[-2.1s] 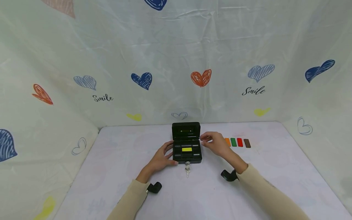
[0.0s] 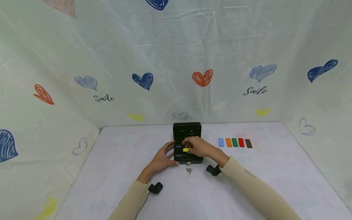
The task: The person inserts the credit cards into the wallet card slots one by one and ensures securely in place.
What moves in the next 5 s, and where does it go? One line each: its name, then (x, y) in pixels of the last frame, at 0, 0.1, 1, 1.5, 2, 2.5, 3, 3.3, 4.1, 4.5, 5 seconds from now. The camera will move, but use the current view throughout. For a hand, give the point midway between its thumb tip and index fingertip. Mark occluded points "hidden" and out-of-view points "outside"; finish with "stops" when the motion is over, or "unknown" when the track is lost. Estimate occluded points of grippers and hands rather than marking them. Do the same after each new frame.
small yellow card: (187, 150) (187, 150) (187, 149) (195, 145) (209, 143) (226, 141) (244, 140) (252, 140) (256, 143) stops
right hand: (183, 150) (184, 149) (185, 149) (193, 143) (208, 141) (225, 140) (244, 137) (253, 138) (259, 141) stops

